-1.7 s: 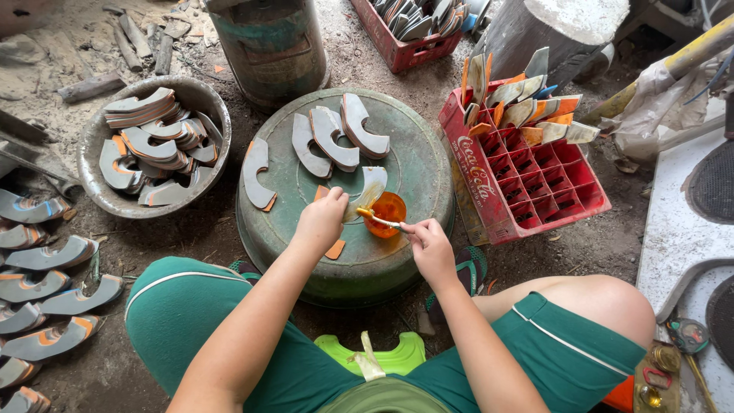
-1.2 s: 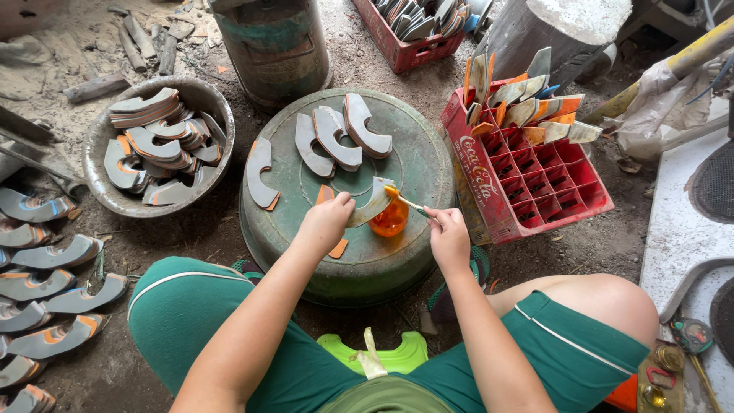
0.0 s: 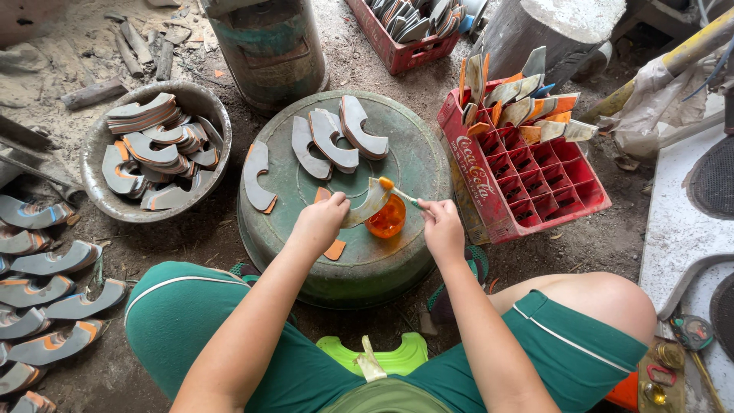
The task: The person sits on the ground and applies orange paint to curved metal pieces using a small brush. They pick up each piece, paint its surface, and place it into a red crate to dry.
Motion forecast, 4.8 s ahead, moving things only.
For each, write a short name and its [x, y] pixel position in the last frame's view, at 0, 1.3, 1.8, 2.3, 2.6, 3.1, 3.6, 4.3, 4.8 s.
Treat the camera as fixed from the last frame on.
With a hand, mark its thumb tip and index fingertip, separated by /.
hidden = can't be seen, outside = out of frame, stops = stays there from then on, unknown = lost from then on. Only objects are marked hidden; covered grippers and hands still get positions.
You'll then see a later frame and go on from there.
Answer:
curved gray metal piece: [369, 203] [364, 204] [366, 209] [367, 204] [358, 200] [356, 195] [365, 203] [356, 192] [351, 189]
small white and green brush: [406, 196] [389, 213] [397, 212] [399, 209] [403, 207] [387, 218] [394, 209] [419, 200] [390, 219]
left hand: [333, 217]/[343, 206] [328, 218]/[339, 207] [328, 225]/[344, 208] [331, 228]/[342, 208] [333, 230]/[337, 206] [336, 228]/[334, 202] [335, 227]/[344, 204] [333, 224]/[336, 197] [353, 205]/[356, 198]
right hand: [421, 216]/[415, 204] [414, 223]/[408, 214] [418, 222]/[415, 212] [420, 223]/[419, 215] [424, 226]/[420, 216] [408, 236]/[403, 225] [415, 223]/[409, 214] [431, 217]/[432, 209] [402, 212]/[410, 212]

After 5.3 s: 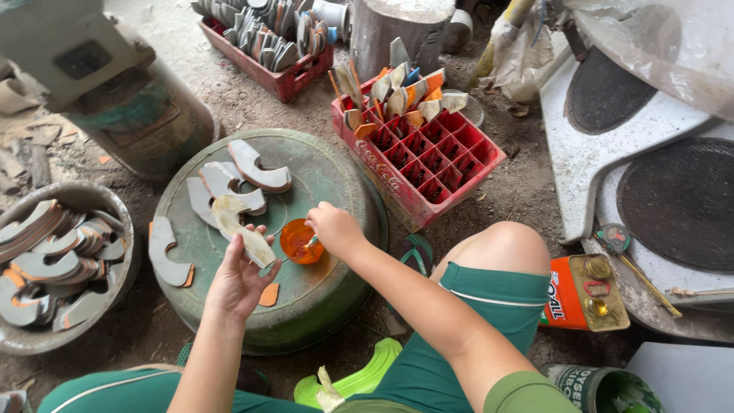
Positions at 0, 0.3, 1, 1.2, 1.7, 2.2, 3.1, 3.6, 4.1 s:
curved gray metal piece: [240, 229] [253, 222] [398, 153] [386, 141] [373, 138] [373, 136] [415, 128] stops
left hand: [235, 236]/[249, 228] [249, 226]/[261, 224] [403, 145]/[404, 157] [392, 134]/[393, 146] [370, 126]/[375, 141] [372, 123]/[373, 140] [414, 116]/[413, 137] [401, 123]/[403, 140] [409, 130]/[403, 139]
right hand: [306, 222]/[310, 221] [309, 234]/[314, 229] [452, 88]/[450, 85] [445, 101]/[444, 97] [439, 95]/[439, 91] [409, 113]/[410, 111] [424, 123]/[427, 121] [427, 119]/[429, 119] [423, 117]/[425, 116]

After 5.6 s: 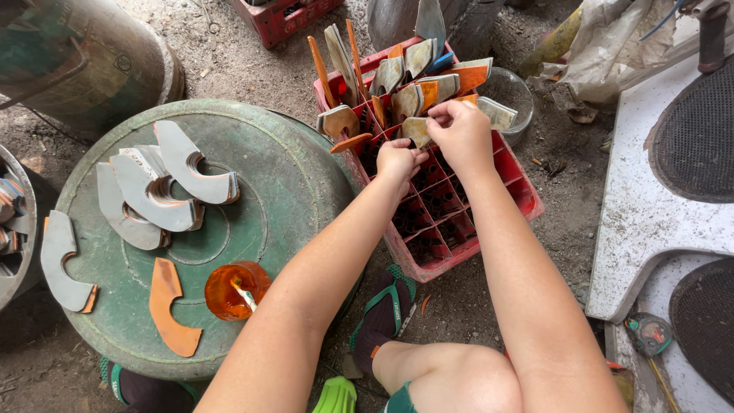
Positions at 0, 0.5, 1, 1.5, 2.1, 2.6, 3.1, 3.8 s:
left hand: [413, 153]/[410, 140] [418, 153]/[410, 141] [401, 167]/[396, 155] [147, 248]/[147, 222] outside outside outside outside

